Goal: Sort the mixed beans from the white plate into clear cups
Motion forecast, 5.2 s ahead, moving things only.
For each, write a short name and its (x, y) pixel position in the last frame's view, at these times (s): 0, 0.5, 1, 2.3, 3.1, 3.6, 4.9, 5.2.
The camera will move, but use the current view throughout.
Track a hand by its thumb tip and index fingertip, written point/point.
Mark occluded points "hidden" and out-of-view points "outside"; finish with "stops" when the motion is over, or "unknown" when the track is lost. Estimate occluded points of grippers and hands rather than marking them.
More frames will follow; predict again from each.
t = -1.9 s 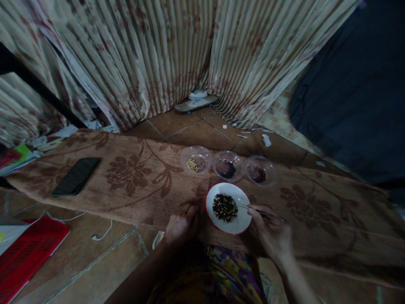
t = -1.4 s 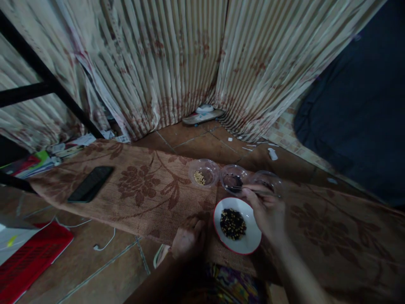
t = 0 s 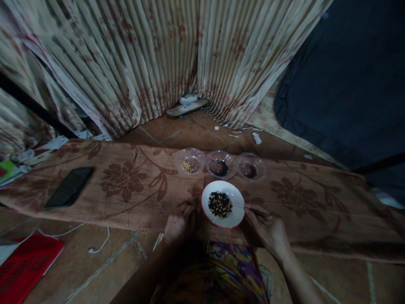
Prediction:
metal tweezers: (252, 211) (253, 213) (254, 214) (254, 213) (274, 177) (257, 205) (250, 211) (250, 211)

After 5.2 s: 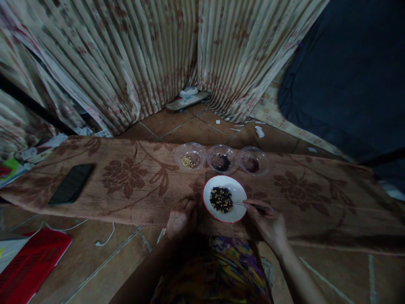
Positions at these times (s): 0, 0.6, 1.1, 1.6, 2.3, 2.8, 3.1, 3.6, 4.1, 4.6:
metal tweezers: (252, 206) (274, 193) (279, 175) (253, 203) (250, 203) (253, 204) (268, 198) (277, 173) (260, 188) (254, 198)
right hand: (247, 205)/(245, 203) (263, 189)/(263, 189) (273, 173)/(272, 173) (249, 203)/(248, 201) (246, 203)/(245, 202) (247, 203)/(246, 202) (259, 194)/(259, 194) (272, 169)/(272, 170) (258, 188)/(257, 186) (250, 197)/(247, 197)

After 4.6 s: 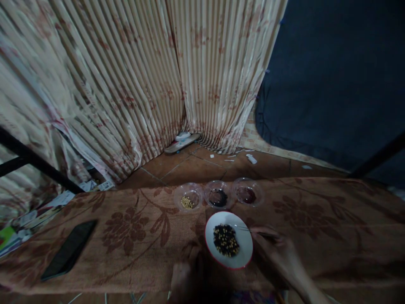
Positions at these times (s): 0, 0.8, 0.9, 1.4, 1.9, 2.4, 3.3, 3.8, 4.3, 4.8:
metal tweezers: (256, 233) (250, 237) (249, 237) (250, 234) (249, 237) (266, 224) (251, 231) (246, 233) stops
right hand: (252, 233)/(250, 233) (250, 238)/(245, 238) (250, 238)/(245, 238) (247, 235)/(242, 236) (247, 236)/(242, 239) (258, 223)/(255, 224) (248, 233)/(245, 232) (243, 234)/(239, 234) stops

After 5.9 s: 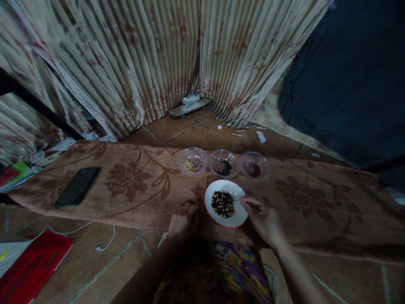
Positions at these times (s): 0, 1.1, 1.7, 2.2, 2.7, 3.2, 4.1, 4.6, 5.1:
metal tweezers: (246, 203) (248, 202) (244, 170) (249, 194) (243, 197) (241, 198) (250, 176) (250, 189) (251, 202)
right hand: (244, 202)/(239, 202) (245, 202)/(242, 200) (242, 170)/(239, 171) (247, 194)/(244, 192) (241, 198)/(236, 198) (240, 199)/(235, 199) (246, 175)/(242, 174) unknown

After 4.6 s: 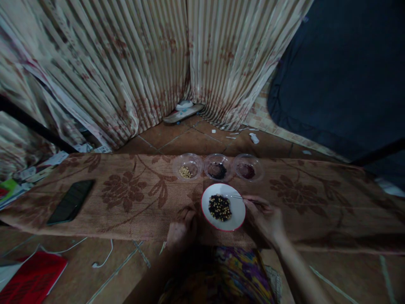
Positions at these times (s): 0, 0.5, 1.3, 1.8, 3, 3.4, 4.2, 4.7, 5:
metal tweezers: (245, 191) (246, 204) (228, 217) (232, 212) (240, 205) (240, 206) (241, 206) (265, 193) (269, 171)

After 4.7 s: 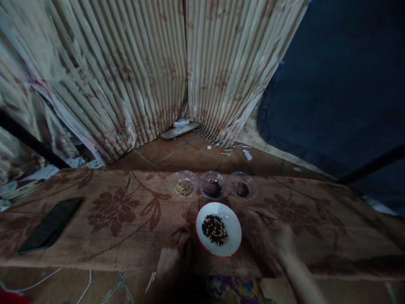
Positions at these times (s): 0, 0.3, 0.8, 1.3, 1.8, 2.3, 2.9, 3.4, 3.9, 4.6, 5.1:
metal tweezers: (261, 215) (263, 191) (243, 221) (239, 223) (242, 221) (265, 194) (244, 227) (241, 226) (241, 226) (265, 196) (243, 226)
right hand: (252, 214)/(248, 212) (263, 192)/(260, 192) (241, 221)/(238, 221) (236, 222)/(233, 225) (239, 222)/(236, 223) (263, 193)/(262, 193) (241, 227)/(239, 227) (239, 226)/(236, 227) (238, 226)/(235, 229) (263, 195)/(262, 196) (238, 226)/(237, 227)

